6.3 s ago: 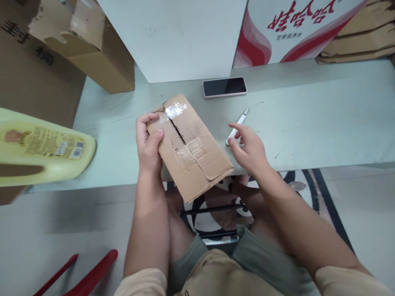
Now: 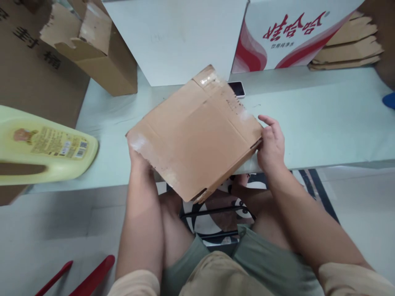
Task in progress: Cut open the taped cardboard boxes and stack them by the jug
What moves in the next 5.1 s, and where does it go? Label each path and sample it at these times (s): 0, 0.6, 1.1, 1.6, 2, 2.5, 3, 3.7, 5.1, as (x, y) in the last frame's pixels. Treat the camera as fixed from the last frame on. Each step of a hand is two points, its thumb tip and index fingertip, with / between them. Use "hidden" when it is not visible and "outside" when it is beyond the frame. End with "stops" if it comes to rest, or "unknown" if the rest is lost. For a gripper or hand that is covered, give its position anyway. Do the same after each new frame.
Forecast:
taped brown cardboard box: (194, 136) (202, 149) (210, 163) (197, 101) (223, 94) outside (356, 41) stops
taped brown cardboard box: (99, 49) (99, 49) (99, 49) (99, 49) (99, 49) (99, 49) (99, 49) (99, 49) (198, 135)

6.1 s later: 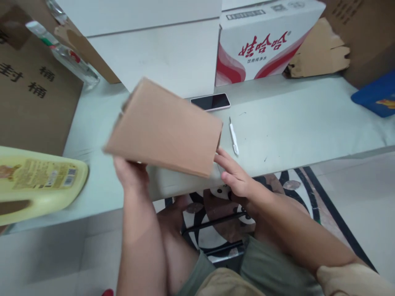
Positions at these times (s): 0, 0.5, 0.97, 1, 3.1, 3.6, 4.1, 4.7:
taped brown cardboard box: (168, 130) (204, 132) (183, 143) (182, 143) (191, 138) (192, 136) (190, 137) (179, 127)
white utility knife: (233, 137) (233, 137) (233, 137) (233, 137) (231, 197) (229, 193) (283, 167) (239, 139)
left hand: (122, 144)/(136, 144) (185, 152)/(184, 162) unknown
right hand: (219, 175)/(198, 157) (233, 161)/(225, 151) (215, 177)/(207, 167) (215, 175)/(207, 166) (231, 196)/(222, 198) (231, 192)/(225, 197) (277, 177)/(264, 170) (230, 161)/(235, 146)

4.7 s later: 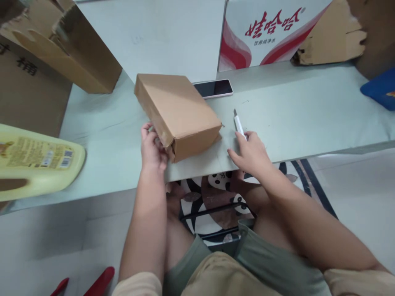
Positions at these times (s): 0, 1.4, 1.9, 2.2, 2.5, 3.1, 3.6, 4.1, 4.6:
taped brown cardboard box: (178, 115) (186, 118) (188, 137) (184, 145) (173, 129) (172, 115) (277, 56) outside (330, 42)
left hand: (159, 132)/(152, 126) (141, 134)/(145, 134) unknown
right hand: (229, 149)/(234, 135) (222, 137)/(226, 115) (237, 125)/(230, 128) (240, 128)/(233, 132) (236, 126)/(234, 127) (229, 129)/(228, 135) (294, 119)/(298, 129) (393, 49)/(390, 48) (301, 113)/(300, 116)

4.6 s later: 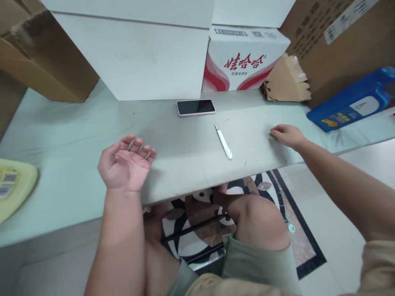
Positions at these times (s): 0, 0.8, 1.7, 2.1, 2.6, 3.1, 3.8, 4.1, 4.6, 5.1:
brown cardboard box with torn seam: (48, 58) (48, 58) outside (8, 102) (132, 173) (182, 154) (188, 157) (189, 157) (189, 157) (168, 141)
left hand: (118, 143)/(129, 139) (114, 135)/(131, 135) outside/(19, 171) outside/(5, 190) outside/(97, 151) (137, 149)/(145, 141) (149, 151)/(152, 140) (148, 150)/(152, 141) (147, 151)/(153, 141) (109, 144)/(119, 140)
right hand: (271, 132)/(270, 135) (266, 109)/(268, 110) (15, 76)/(17, 77) (56, 109)/(60, 110) (203, 161)/(208, 161) (227, 163)/(217, 152) (222, 168)/(220, 153) (222, 165)/(218, 155) (226, 166)/(218, 156) (217, 155)/(203, 148)

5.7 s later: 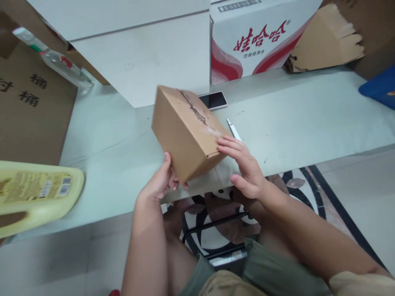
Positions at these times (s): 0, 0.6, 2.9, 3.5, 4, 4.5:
brown cardboard box with torn seam: (190, 132) (168, 150) (172, 145) (173, 148) (166, 147) (159, 145)
white utility knife: (234, 131) (234, 131) (206, 192) (215, 192) (228, 145) (219, 135)
left hand: (170, 149)/(190, 167) (155, 161)/(145, 139) (152, 154)/(147, 137) (152, 153)/(149, 138) (140, 154)/(137, 140) (116, 157)/(134, 156)
right hand: (229, 180)/(217, 149) (205, 212)/(188, 198) (203, 190)/(194, 195) (203, 189)/(196, 192) (222, 151)/(220, 142) (207, 167)/(201, 155)

